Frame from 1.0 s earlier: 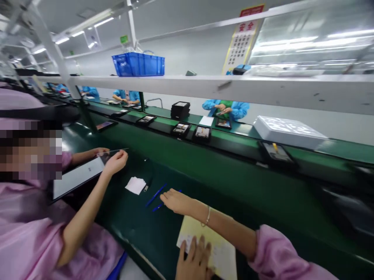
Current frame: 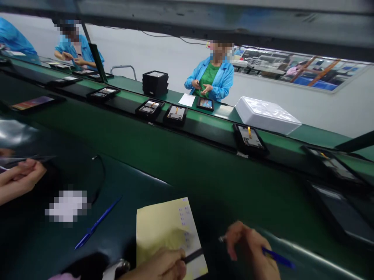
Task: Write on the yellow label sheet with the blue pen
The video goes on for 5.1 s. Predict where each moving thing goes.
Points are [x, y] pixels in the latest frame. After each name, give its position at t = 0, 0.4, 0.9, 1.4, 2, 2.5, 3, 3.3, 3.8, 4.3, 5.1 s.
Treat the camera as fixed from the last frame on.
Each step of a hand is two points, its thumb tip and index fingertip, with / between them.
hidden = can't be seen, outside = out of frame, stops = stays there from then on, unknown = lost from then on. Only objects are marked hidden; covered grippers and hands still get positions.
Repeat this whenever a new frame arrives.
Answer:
blue pen with dark barrel: [157, 236] [180, 233] [221, 222] [213, 218] [210, 216] [210, 215] stops
blue pen cap: [278, 258] [208, 244] stops
right hand: [246, 230]/[224, 243] [230, 232]/[210, 214] [209, 208]/[195, 204] [183, 205]/[189, 210] [186, 207]/[199, 217] [187, 206]/[200, 217] stops

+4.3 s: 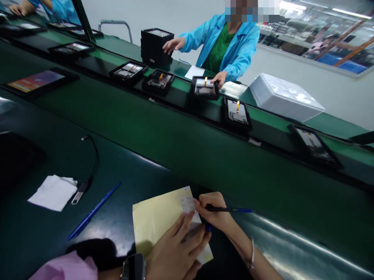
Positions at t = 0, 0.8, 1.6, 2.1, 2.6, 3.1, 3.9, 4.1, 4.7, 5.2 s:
blue pen with dark barrel: [223, 209] [224, 209] [225, 210] [225, 210] [226, 217] stops

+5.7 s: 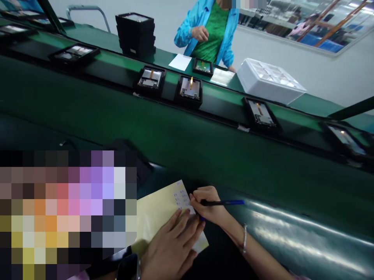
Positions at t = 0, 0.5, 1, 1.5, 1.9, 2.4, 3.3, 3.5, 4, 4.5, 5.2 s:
blue pen with dark barrel: [217, 203] [220, 210] [218, 211] [218, 211] [219, 211] [219, 211] [220, 210] [220, 210] [222, 208] [221, 216] [221, 216]
right hand: [192, 196]/[205, 207] [185, 200]/[198, 209] [189, 200]/[204, 214] [190, 200]/[205, 214] [190, 200]/[206, 214] [191, 200]/[206, 214] [192, 200]/[207, 213] [193, 201]/[207, 212] [195, 199]/[211, 211] [194, 206]/[207, 217] [194, 207]/[208, 219]

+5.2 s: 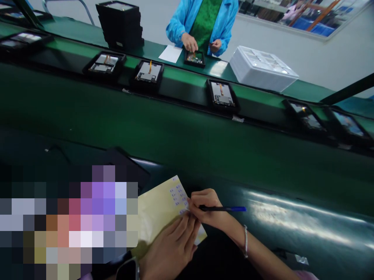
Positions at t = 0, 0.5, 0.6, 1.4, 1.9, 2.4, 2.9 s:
blue pen with dark barrel: [217, 208] [217, 208] [217, 208] [219, 207] [219, 207] [219, 207] [223, 219]
left hand: [198, 242]/[198, 219] [198, 242]/[197, 220] [199, 242]/[198, 220] [198, 241]/[198, 219] [199, 242]/[198, 220] [198, 242]/[198, 220] [195, 249]/[200, 230]
right hand: [189, 202]/[204, 212] [190, 202]/[205, 212] [190, 202]/[204, 212] [190, 200]/[206, 211] [191, 200]/[207, 210] [192, 200]/[208, 209] [190, 202]/[192, 211]

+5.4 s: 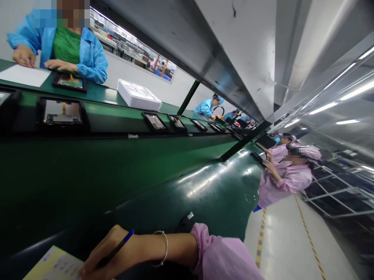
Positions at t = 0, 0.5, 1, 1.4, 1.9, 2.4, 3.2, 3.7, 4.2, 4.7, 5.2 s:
blue pen with dark barrel: hidden hidden [117, 249] [114, 254] [114, 255] [115, 253] [117, 250] [118, 249] [131, 236] [126, 266] [125, 264]

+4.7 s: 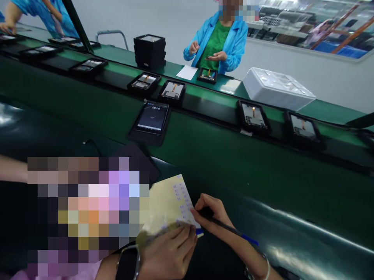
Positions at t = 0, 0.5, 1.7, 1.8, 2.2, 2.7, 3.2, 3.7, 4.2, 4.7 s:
blue pen with dark barrel: [225, 226] [225, 225] [222, 234] [227, 235] [216, 246] [210, 245] [211, 243] [212, 244] [214, 244] [216, 243]
left hand: [193, 250]/[197, 238] [193, 252]/[195, 237] [191, 256]/[194, 242] [191, 254]/[194, 240] [189, 266]/[191, 253] stops
right hand: [191, 208]/[199, 214] [193, 208]/[209, 222] [189, 214]/[201, 229] [191, 213]/[200, 226] [183, 223]/[198, 239] [181, 224]/[195, 239] [181, 224]/[196, 237] [183, 223]/[197, 238] [184, 221]/[198, 240] [184, 222]/[200, 239]

